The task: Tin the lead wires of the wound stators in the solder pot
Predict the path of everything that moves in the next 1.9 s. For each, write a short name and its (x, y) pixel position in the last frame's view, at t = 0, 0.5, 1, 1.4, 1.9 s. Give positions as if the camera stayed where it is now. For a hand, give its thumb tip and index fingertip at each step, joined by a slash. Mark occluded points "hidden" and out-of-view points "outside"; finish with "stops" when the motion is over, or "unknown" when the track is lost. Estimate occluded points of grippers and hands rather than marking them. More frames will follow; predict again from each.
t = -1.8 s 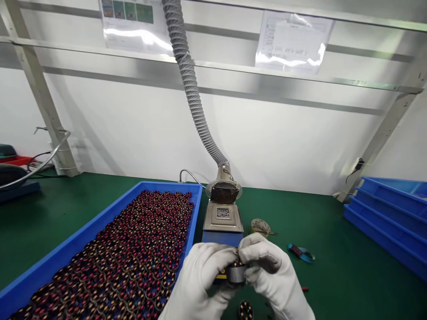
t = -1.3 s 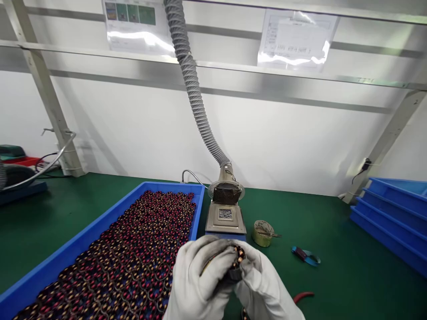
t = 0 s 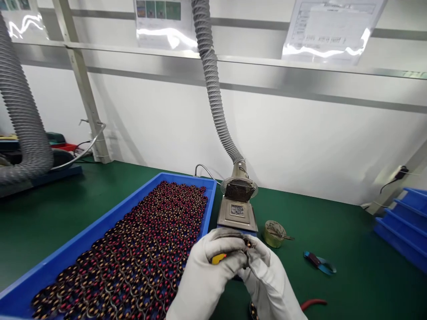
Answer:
left hand: (242, 257)/(245, 249) (252, 275)/(255, 237) (234, 259)/(239, 250) (229, 245)/(229, 223) (234, 241)/(232, 226)
right hand: (248, 251)/(242, 236) (265, 244)/(251, 240) (260, 253)/(245, 243) (240, 258)/(255, 241) (247, 261)/(254, 254)

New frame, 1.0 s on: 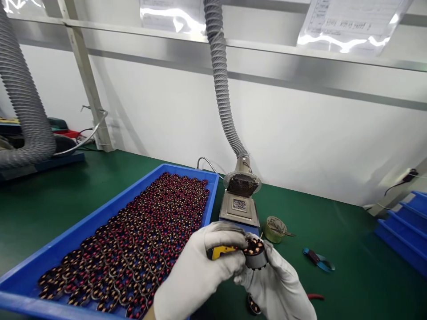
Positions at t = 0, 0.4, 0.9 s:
left hand: (240, 254)/(246, 245) (236, 240)/(235, 218) (241, 236)/(238, 221)
right hand: (268, 249)/(251, 239) (246, 253)/(262, 238) (252, 256)/(262, 251)

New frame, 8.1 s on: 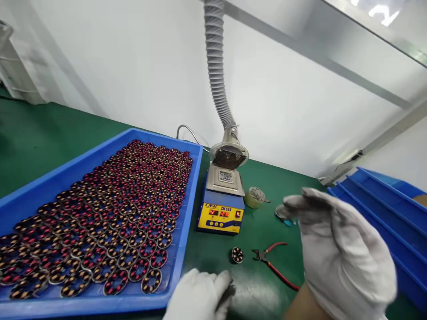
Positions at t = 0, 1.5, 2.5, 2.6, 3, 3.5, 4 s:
wound stator with metal rim: (237, 255) (265, 223) (278, 229) (274, 231) (266, 229) (271, 235) (268, 223)
right hand: (339, 213)/(318, 195) (319, 213)/(302, 203) (275, 219)/(260, 213) (275, 224)/(252, 211) (265, 227)/(250, 208) (273, 221)/(250, 216) (259, 229)/(248, 204)

